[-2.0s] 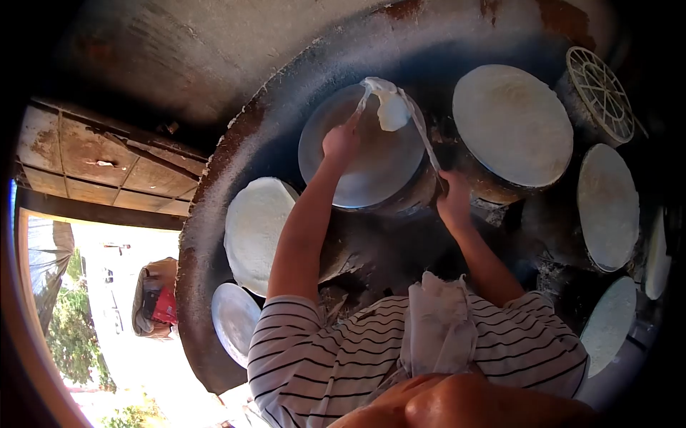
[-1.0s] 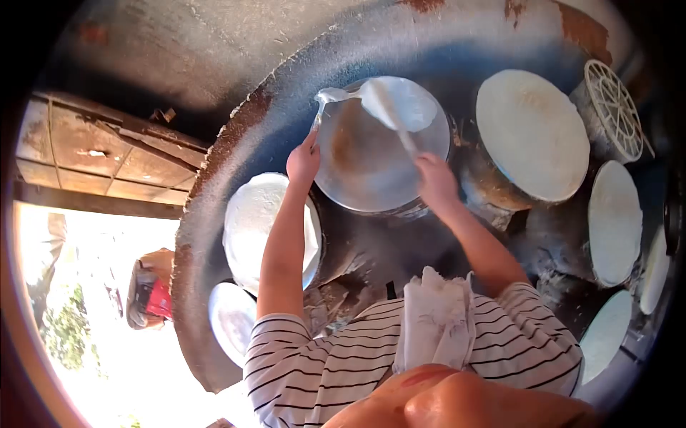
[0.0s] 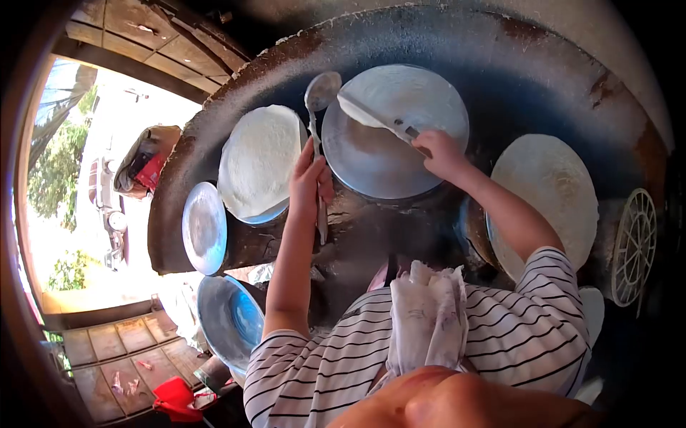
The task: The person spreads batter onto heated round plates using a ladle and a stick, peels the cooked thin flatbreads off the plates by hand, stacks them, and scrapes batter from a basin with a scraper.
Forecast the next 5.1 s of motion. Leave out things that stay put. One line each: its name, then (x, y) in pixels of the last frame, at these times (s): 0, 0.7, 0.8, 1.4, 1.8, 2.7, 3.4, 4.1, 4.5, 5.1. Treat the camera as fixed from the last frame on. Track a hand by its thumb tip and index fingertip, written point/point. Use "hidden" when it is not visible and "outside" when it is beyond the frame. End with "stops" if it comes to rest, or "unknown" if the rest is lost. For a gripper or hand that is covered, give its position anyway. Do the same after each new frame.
metal ladle: (313, 126) (373, 157) (371, 176) (355, 189) (358, 197) (235, 220) (295, 182) (400, 123) (352, 148) (369, 182)
long flat spreading stick: (381, 119) (378, 110) (384, 132) (384, 129) (431, 167) (372, 219) (411, 198) (432, 153) (436, 157) (420, 181)
left hand: (321, 159)/(314, 138) (373, 203)/(366, 176) (372, 226)/(365, 198) (354, 239)/(347, 214) (364, 236)/(356, 212) (247, 257)/(241, 225) (299, 236)/(294, 199) (394, 147)/(402, 125) (352, 147)/(344, 159) (362, 186)/(351, 201)
right hand: (428, 154)/(415, 145) (434, 124)/(421, 119) (447, 142)/(432, 136) (451, 134)/(432, 127) (487, 190)/(474, 183) (368, 245)/(375, 231) (424, 238)/(427, 222) (454, 207)/(455, 187) (456, 194)/(455, 179) (432, 221)/(440, 206)

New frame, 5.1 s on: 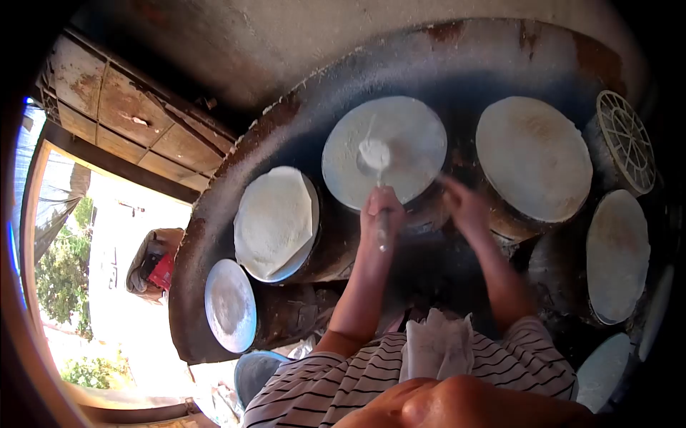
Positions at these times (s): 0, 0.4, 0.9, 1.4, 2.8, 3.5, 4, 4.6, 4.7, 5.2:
metal ladle: (379, 177) (243, 339) (296, 410) (302, 399) hidden hidden hidden hidden hidden hidden
long flat spreading stick: (420, 166) (409, 208) (292, 357) (417, 297) (564, 111) (604, 105) hidden hidden hidden hidden
thin round flatbread: (534, 158) (534, 158) (534, 158) (534, 158) (531, 153) (578, 138) (635, 241) (635, 267) (646, 270) hidden
thin round flatbread: (617, 257) (617, 257) (617, 257) (617, 257) (617, 257) (617, 257) (617, 257) (617, 257) (637, 269) hidden
left hand: (374, 183)/(370, 199) (276, 328)/(269, 319) (295, 415)/(298, 422) (300, 384)/(300, 382) (487, 107)/(484, 90) (517, 136)/(521, 123) (645, 164)/(641, 160) (633, 204)/(630, 198) (644, 212)/(642, 206) unknown
right hand: (446, 195)/(446, 181) (440, 235)/(435, 223) (327, 376)/(323, 366) (421, 349)/(425, 346) (580, 162)/(583, 160) (598, 125)/(603, 127) (653, 276)/(654, 284) (644, 293)/(645, 303) (646, 293)/(652, 285) unknown

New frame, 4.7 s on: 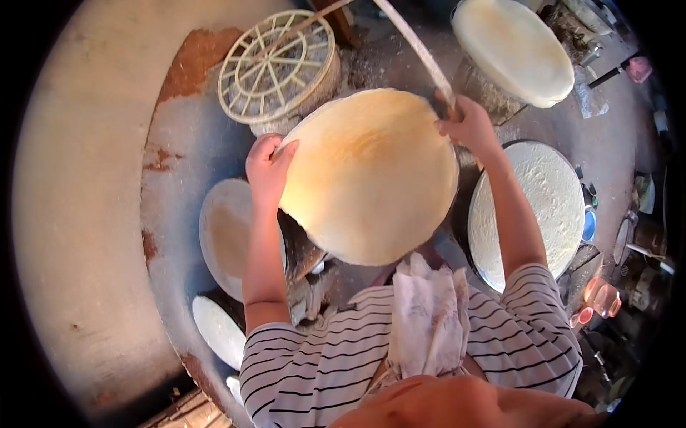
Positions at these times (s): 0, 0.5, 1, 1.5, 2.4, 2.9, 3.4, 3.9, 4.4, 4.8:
metal ladle: hidden hidden hidden hidden outside (410, 425) outside outside stops
long flat spreading stick: (420, 51) (554, 43) (589, 61) (576, 138) (315, 413) outside outside outside outside outside
thin round flatbread: (368, 174) (425, 107) (516, 47) (518, 53) stops
thin round flatbread: (368, 180) (433, 120) (521, 49) hidden hidden hidden hidden hidden hidden hidden
yellow plastic scraper: (481, 427) (481, 427) (481, 427) (481, 427) (481, 427) (481, 427) (481, 427) (483, 422) outside outside
left hand: (294, 144)/(285, 148) (371, 12)/(360, 6) (486, 47)/(490, 46) (551, 209)/(550, 197) outside (409, 417)/(408, 415) outside/(420, 427) outside/(431, 425) outside/(436, 423) outside
right hand: (441, 125)/(439, 99) (541, 95)/(551, 94) (567, 82)/(567, 79) (559, 195)/(561, 179) (368, 409)/(368, 407) outside outside (481, 425)/(485, 424) outside outside

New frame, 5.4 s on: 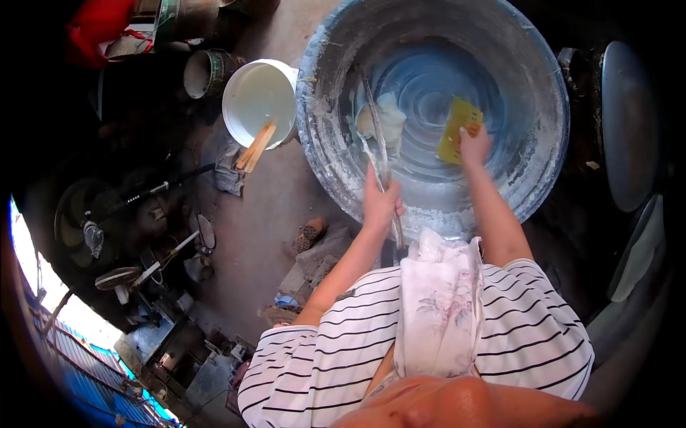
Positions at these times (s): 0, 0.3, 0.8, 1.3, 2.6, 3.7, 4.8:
metal ladle: (372, 156) (372, 147) (368, 325) (420, 333) (578, 418) (433, 421) (455, 426)
long flat spreading stick: (378, 139) (371, 126) (343, 275) (398, 269) (560, 359) (423, 397) (434, 410)
yellow plastic scraper: (460, 131) (391, 113) (431, 376) (489, 412) (489, 422) hidden hidden
left hand: (401, 185)/(377, 161) (399, 189)/(372, 160) (354, 294)/(352, 306) (402, 281)/(392, 287) (543, 427)/(559, 419) (435, 409)/(433, 411) (459, 411)/(457, 412)
right hand: (454, 128)/(462, 124) (382, 113)/(385, 106) (478, 163)/(489, 148) (536, 224)/(533, 227) (506, 372)/(514, 364) (432, 386)/(427, 389) (440, 400)/(439, 403)

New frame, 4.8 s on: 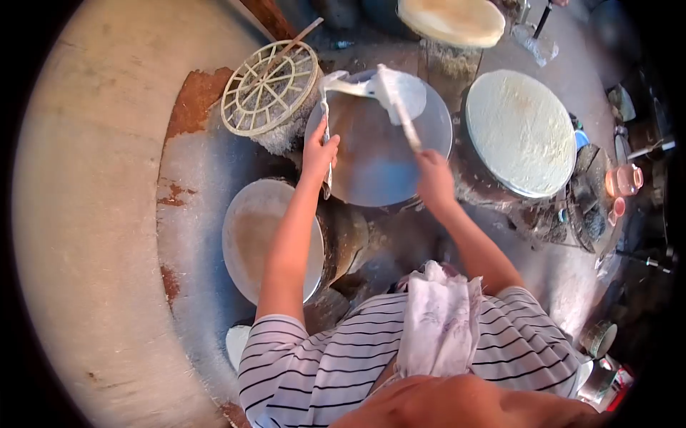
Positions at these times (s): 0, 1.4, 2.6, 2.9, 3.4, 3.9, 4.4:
metal ladle: (325, 112) (334, 172) (401, 205) (375, 205) (339, 236) (306, 336) (307, 315)
long flat spreading stick: (403, 116) (392, 101) (380, 134) (406, 135) (440, 169) (411, 229) (442, 217)
left hand: (340, 139)/(330, 120) (373, 201)/(346, 187) (428, 246)/(404, 229) (420, 237)/(386, 220) (387, 287)/(346, 256) (349, 358)/(300, 338) (361, 349)/(316, 327)
right hand: (426, 171)/(418, 156) (434, 101)/(422, 99) (424, 100)/(413, 104) (451, 106)/(441, 109) (500, 196)/(491, 187) (434, 265)/(430, 245) (461, 250)/(456, 233)

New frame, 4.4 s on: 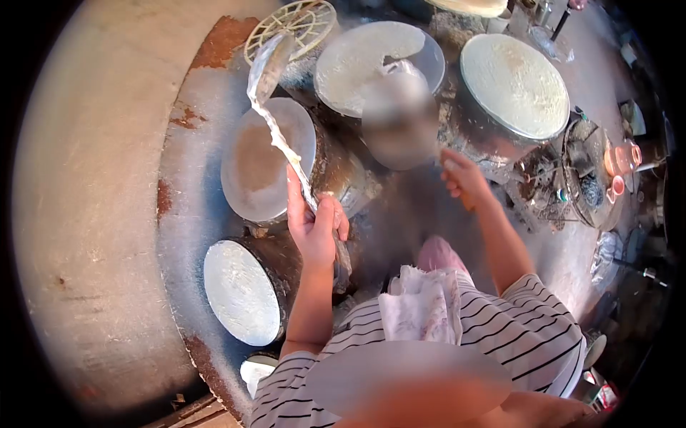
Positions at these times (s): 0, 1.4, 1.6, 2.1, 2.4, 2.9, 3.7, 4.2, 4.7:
metal ladle: (281, 141) (380, 27) (389, 18) (361, 47) (355, 63) (395, 82) outside (486, 424) (559, 415)
long flat spreading stick: (429, 131) (443, 41) (427, 61) (428, 57) (421, 66) (398, 94) (446, 385) (471, 416) (525, 422)
left hand: (327, 199)/(287, 164) (410, 65)/(381, 42) (408, 41)/(383, 27) (369, 59)/(360, 46) (361, 69)/(353, 63) (398, 86)/(406, 93) outside (497, 405)/(490, 419) (561, 408)/(559, 413)
right hand: (447, 164)/(443, 151) (479, 74)/(470, 65) (461, 75)/(457, 72) (475, 85)/(468, 79) (465, 78)/(458, 75) (444, 126)/(435, 117) (465, 338)/(454, 351) (461, 406)/(460, 408) (509, 422)/(513, 418)

